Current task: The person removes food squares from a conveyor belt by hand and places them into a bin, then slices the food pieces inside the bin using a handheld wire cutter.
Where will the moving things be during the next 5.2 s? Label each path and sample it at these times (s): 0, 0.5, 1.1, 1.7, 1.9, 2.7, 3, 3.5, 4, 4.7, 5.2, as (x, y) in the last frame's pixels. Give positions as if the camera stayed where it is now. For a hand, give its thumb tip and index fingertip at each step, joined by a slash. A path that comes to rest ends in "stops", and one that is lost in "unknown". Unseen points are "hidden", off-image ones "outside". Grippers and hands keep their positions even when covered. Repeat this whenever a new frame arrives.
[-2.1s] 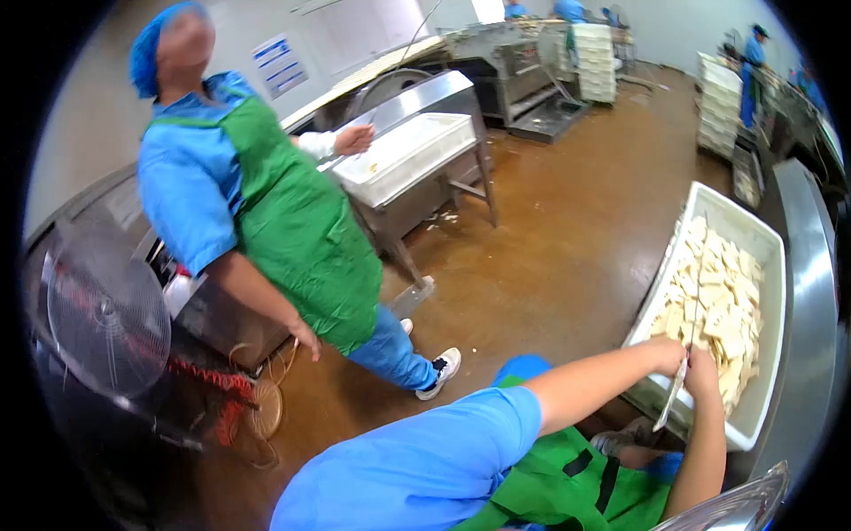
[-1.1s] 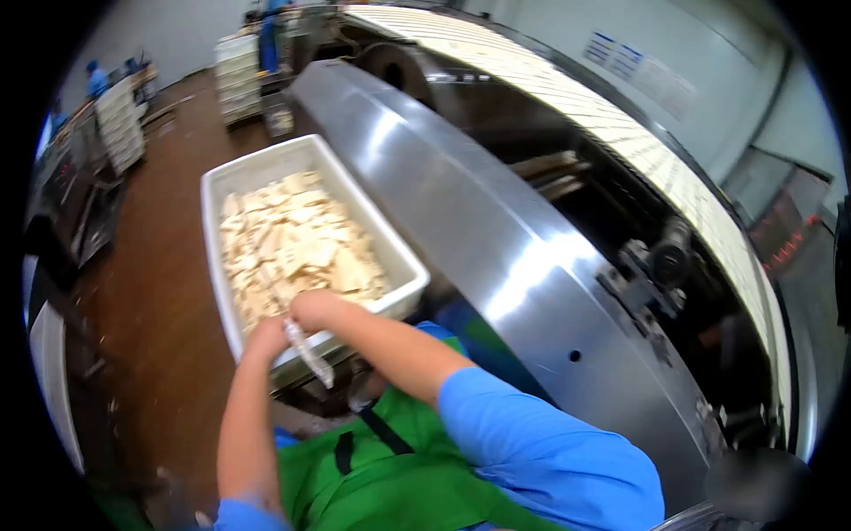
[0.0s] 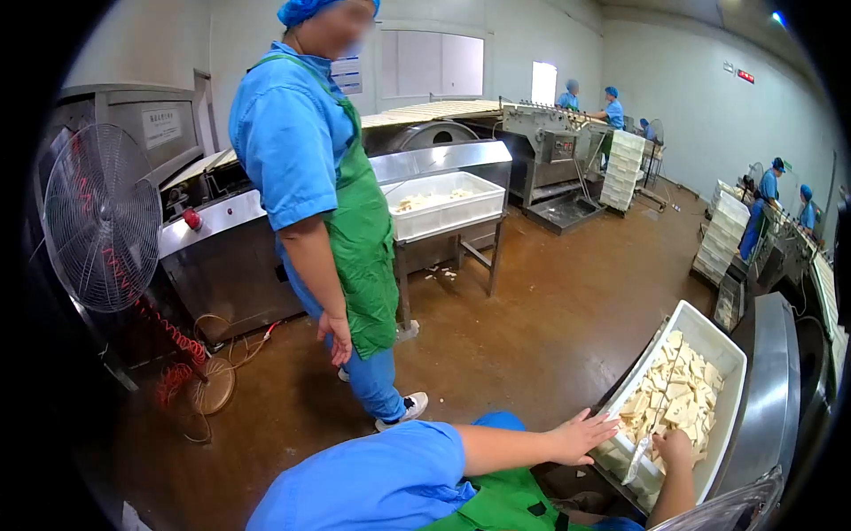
left hand: (591, 460)/(615, 428) (443, 484)/(441, 480) outside outside outside unknown
right hand: (658, 440)/(666, 443) (665, 461)/(669, 465) (666, 455)/(670, 460) (668, 454)/(672, 461) (669, 453)/(673, 461) (668, 453)/(673, 460) (668, 453)/(673, 460) (667, 454)/(672, 460) (667, 456)/(669, 461) (667, 452)/(670, 459) (658, 458)/(664, 451)

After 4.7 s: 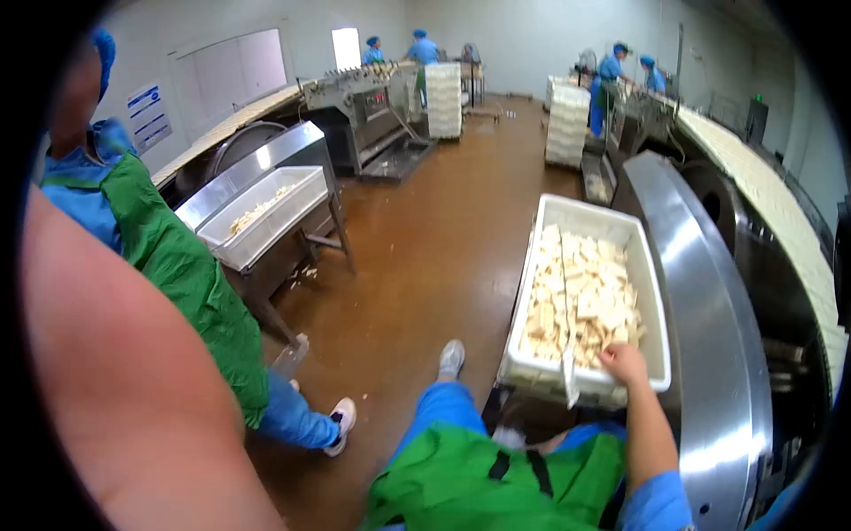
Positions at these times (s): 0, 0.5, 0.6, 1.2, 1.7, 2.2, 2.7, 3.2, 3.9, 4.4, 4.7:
right hand: (600, 355)/(608, 358) (593, 363)/(596, 352) (595, 363)/(599, 351) (584, 361)/(587, 346) (578, 368)/(586, 354) (577, 369)/(578, 365) stops

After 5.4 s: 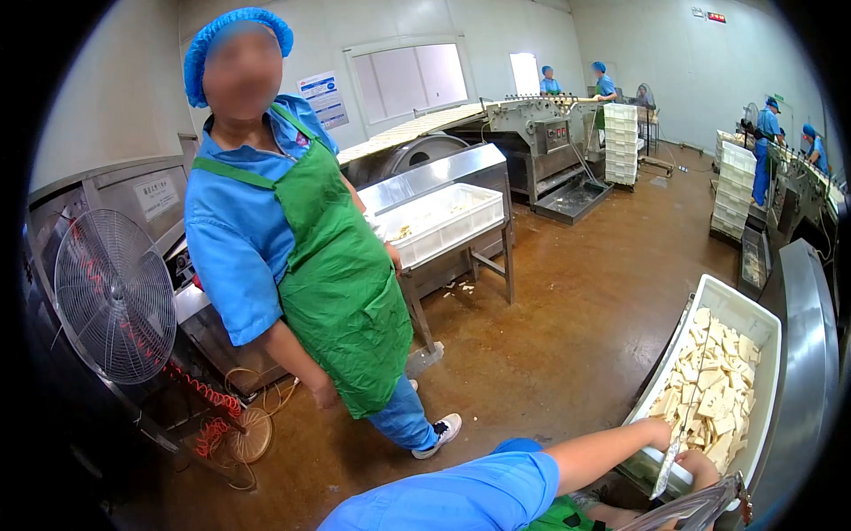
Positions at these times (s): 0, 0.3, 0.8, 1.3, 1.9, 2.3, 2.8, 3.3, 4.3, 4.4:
wire cutter with foil-wrapped handle: (689, 406) (689, 407) (689, 407) (690, 408) (689, 406) (689, 406) (685, 420) (683, 424) (689, 419) (689, 417)
right hand: (672, 466)/(674, 464) (676, 455)/(681, 458) (693, 435)/(695, 445) (689, 438)/(693, 446) (676, 451)/(684, 453) (673, 455)/(681, 456) (673, 458)/(679, 457) (669, 457)/(677, 461) (671, 468)/(681, 464) (671, 469)/(681, 464)

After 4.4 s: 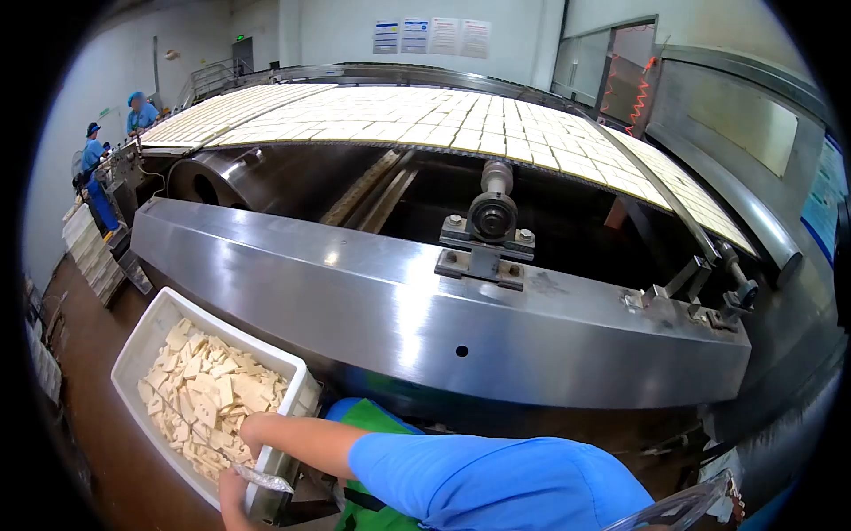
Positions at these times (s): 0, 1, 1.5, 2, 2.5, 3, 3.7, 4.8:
right hand: (262, 464)/(259, 447) (255, 461)/(245, 458) stops

